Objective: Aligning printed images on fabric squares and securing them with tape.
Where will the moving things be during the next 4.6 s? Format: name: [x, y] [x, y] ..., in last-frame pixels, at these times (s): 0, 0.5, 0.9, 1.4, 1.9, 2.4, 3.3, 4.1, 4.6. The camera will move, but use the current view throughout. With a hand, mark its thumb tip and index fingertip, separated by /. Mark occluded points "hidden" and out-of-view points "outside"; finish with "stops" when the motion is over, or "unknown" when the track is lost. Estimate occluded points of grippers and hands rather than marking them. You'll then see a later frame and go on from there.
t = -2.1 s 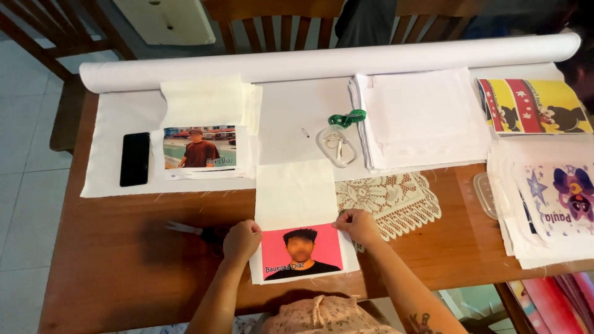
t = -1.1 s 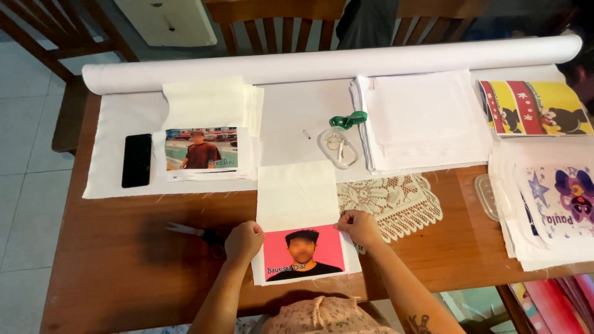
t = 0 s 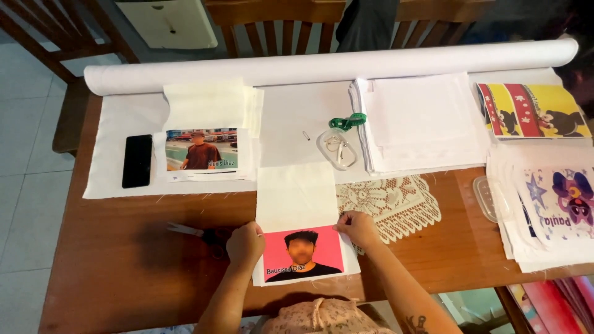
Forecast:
left hand: [259, 239]/[261, 239] [260, 246]/[267, 245] [269, 253]/[269, 244] [292, 254]/[275, 237] [291, 256]/[276, 235] [287, 257]/[274, 237] [281, 256]/[270, 239] [282, 259]/[272, 241] [281, 259]/[275, 244]
right hand: [335, 229]/[338, 227] [335, 227]/[342, 225] [337, 227]/[343, 227] [347, 190]/[353, 185] [350, 186]/[353, 186] [276, 234]/[279, 235] [286, 236]/[284, 234] [286, 236]/[286, 235] [280, 235]/[284, 240]

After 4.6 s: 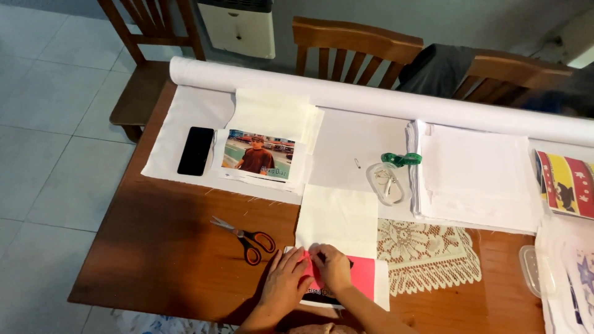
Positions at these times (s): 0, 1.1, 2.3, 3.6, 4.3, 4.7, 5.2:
left hand: [312, 277]/[308, 261] [360, 288]/[361, 261] [363, 282]/[364, 266] [359, 284]/[364, 264] [359, 284]/[361, 265] [358, 284]/[360, 266] [359, 283]/[360, 270]
right hand: [312, 253]/[315, 258] [367, 258]/[370, 258] [400, 186]/[401, 191] [386, 258]/[384, 260] [365, 264]/[369, 265] [364, 264]/[367, 268] [368, 267]/[367, 269]

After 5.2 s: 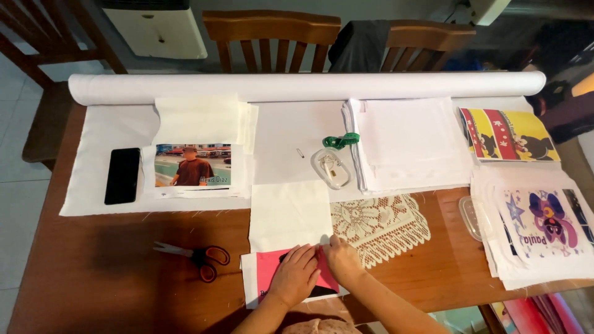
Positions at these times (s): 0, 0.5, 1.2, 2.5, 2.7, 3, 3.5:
left hand: [320, 269]/[319, 256] [318, 267]/[318, 258] [318, 267]/[319, 256] [311, 300]/[313, 275] [316, 306]/[316, 283] [316, 307]/[316, 285] [317, 308]/[318, 289]
right hand: [330, 250]/[329, 252] [326, 250]/[322, 248] [325, 248]/[320, 248] [344, 260]/[345, 265] [339, 282]/[333, 278] [334, 294]/[332, 279] [329, 278]/[330, 281]

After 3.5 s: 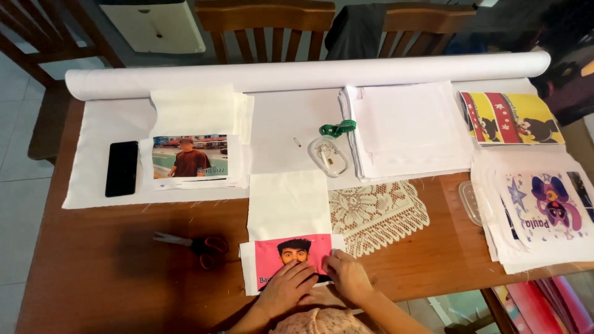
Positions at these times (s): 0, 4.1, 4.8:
right hand: [328, 266]/[329, 269] [337, 154]/[350, 153] [311, 257]/[311, 246]

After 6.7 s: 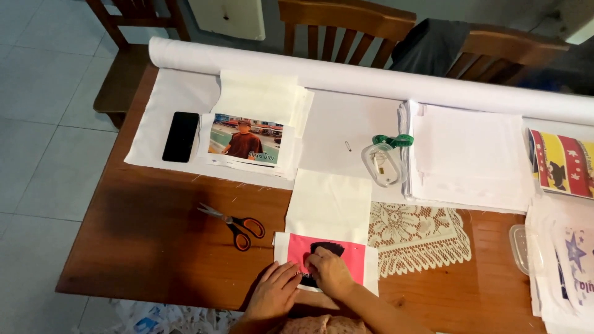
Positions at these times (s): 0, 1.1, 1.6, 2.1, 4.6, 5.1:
pink portrait print: [325, 263] [325, 263] [323, 264] [321, 210] [249, 142] [249, 142]
cream fabric rectangle: [329, 208] [329, 208] [327, 211] [310, 238] [257, 100] [257, 100]
green measuring tape: [393, 140] [393, 140] [393, 140] [393, 140] [390, 156] [383, 171]
left hand: [298, 289]/[302, 276] [318, 275]/[311, 244] [297, 267]/[283, 264] [273, 190]/[278, 193] unknown
right hand: [312, 265]/[309, 266] [322, 271]/[338, 241] [348, 279]/[363, 274] [367, 208]/[360, 209] [391, 163]/[396, 156] [423, 150]/[424, 146]

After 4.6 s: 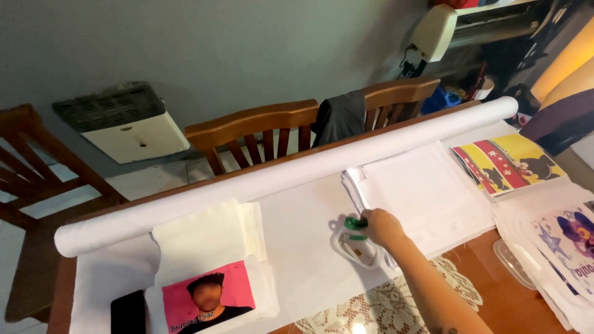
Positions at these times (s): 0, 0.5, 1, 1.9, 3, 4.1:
green measuring tape: [355, 225] [358, 245] [358, 245] [370, 278] [391, 329] hidden
clear plastic pin container: [358, 248] [358, 248] [358, 248] [371, 281] [386, 330] [389, 312]
clear plastic lid: [512, 263] [512, 263] [512, 263] [473, 295] [384, 327] [389, 309]
right hand: [360, 232]/[360, 223] [386, 230]/[384, 223] [531, 243]/[533, 240] [470, 305]/[482, 277] outside/[381, 306] [387, 317]/[379, 291]

